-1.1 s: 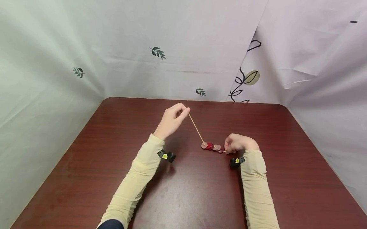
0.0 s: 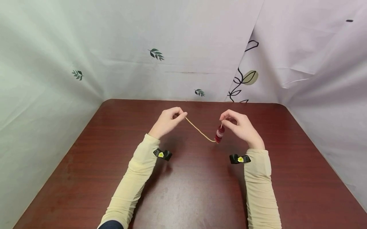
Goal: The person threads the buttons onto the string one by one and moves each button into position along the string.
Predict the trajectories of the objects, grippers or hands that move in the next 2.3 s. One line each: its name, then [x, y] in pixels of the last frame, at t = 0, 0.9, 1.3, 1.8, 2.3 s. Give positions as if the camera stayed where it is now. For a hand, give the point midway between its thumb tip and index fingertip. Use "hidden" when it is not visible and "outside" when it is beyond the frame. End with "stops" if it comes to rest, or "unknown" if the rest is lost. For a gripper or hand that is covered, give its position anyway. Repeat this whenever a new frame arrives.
yellow string threaded with red and pink buttons: [218, 137] [215, 141] [208, 142] [200, 139] [200, 142]
left hand: [182, 117] [185, 126] [184, 125] [184, 125] [180, 130]
right hand: [220, 121] [225, 110] [226, 110] [231, 121] [234, 131]

